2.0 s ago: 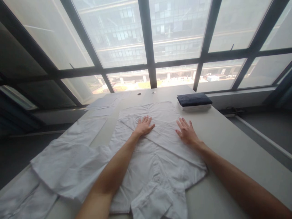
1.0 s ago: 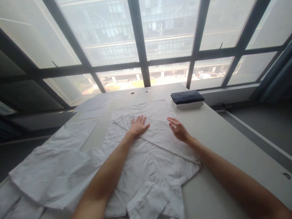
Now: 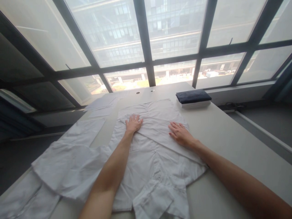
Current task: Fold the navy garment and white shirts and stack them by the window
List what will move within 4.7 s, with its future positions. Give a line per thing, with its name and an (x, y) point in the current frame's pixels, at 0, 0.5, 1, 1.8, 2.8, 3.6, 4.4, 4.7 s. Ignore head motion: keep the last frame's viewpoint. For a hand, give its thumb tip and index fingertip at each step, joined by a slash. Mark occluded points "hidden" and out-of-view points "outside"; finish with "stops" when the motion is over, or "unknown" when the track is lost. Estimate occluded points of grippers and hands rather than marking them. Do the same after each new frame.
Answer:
left hand: (142, 119)/(138, 115) (152, 121)/(147, 116) (152, 122)/(148, 116) (122, 119)/(122, 117) (139, 119)/(138, 116) (140, 120)/(138, 115) (156, 125)/(155, 118) (150, 122)/(150, 116)

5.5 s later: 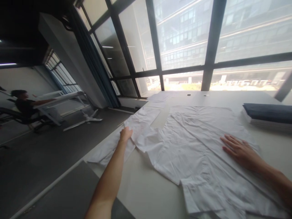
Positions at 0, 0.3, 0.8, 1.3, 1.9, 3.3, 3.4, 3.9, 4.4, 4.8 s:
white long-sleeved shirt: (197, 149) (199, 149) (203, 150) (205, 151) (204, 149) (204, 150) (203, 149) (203, 148) stops
left hand: (131, 130)/(130, 126) (131, 127)/(131, 120) (170, 130)/(180, 124) (186, 152)/(193, 150) (154, 131)/(157, 130) (165, 130)/(167, 127) (165, 130)/(167, 128) (175, 143)/(175, 134) (170, 135)/(171, 130) (165, 131)/(167, 130)
right hand: (224, 147)/(221, 139) (225, 147)/(222, 138) (224, 147)/(220, 140) (208, 139)/(204, 136) (194, 121)/(193, 122) (226, 117)/(226, 117) (227, 117)/(226, 116) (227, 116)/(233, 115) unknown

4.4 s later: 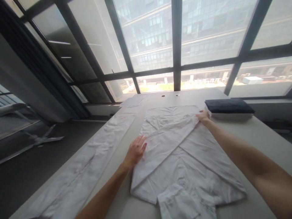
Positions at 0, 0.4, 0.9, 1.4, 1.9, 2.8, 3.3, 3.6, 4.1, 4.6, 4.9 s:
left hand: (146, 145)/(147, 138) (140, 142)/(144, 140) (153, 150)/(154, 141) (152, 149)/(152, 140) (149, 186)/(155, 166) (153, 150)/(156, 141) (158, 154)/(161, 144) (153, 147)/(153, 138) (152, 147)/(151, 137) (155, 149)/(156, 140) (155, 149)/(156, 139)

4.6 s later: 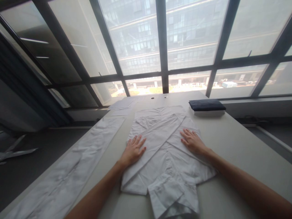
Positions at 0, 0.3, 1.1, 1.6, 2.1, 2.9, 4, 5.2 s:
white long-sleeved shirt: (166, 145) (165, 144) (167, 138) (166, 137) stops
left hand: (145, 148)/(145, 139) (145, 148)/(146, 139) (142, 155)/(144, 146) (138, 144)/(138, 137) (137, 141)/(137, 134) (146, 145)/(147, 137) (154, 160)/(157, 159) (153, 164)/(149, 172)
right hand: (182, 140)/(181, 133) (182, 139)/(181, 132) (180, 133)/(179, 127) (180, 133)/(179, 127) (180, 133)/(179, 127) (181, 133)/(180, 128) (182, 137)/(178, 137) (187, 162)/(189, 167)

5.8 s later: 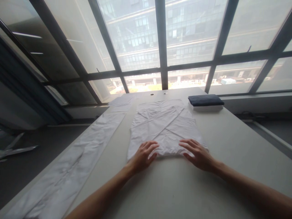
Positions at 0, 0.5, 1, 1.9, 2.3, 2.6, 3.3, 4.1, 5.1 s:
white long-sleeved shirt: (164, 128) (164, 128) (165, 127) (164, 127) (165, 127) (165, 127) (165, 127) (165, 128) (172, 130)
left hand: (156, 153)/(159, 147) (160, 164)/(163, 148) (163, 173)/(169, 153) (162, 170)/(167, 152) (150, 147)/(156, 141) (157, 164)/(162, 150) (135, 138)/(138, 132) (133, 140)/(136, 134) (148, 147)/(149, 147)
right hand: (185, 153)/(179, 146) (183, 160)/(175, 153) (184, 163)/(174, 154) (183, 164)/(173, 152) (187, 153)/(178, 147) (185, 159)/(176, 155) (186, 156)/(178, 151) (190, 143)/(191, 144) (190, 142)/(198, 148)

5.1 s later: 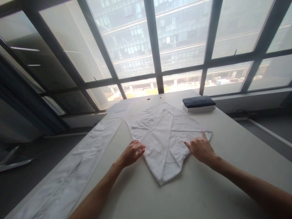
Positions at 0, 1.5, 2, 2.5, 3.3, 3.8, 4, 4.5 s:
white long-sleeved shirt: (167, 133) (174, 138) (175, 137) (175, 139) stops
left hand: (145, 150)/(146, 151) (144, 150)/(149, 144) (142, 153)/(146, 145) (142, 159)/(145, 153) (141, 153)/(143, 155) (143, 157)/(146, 158) (144, 159)/(149, 158) (142, 158)/(145, 158)
right hand: (184, 142)/(193, 148) (199, 137)/(202, 134) (201, 135)/(200, 130) (203, 133)/(200, 128) (202, 132)/(199, 127) (201, 134)/(199, 130) stops

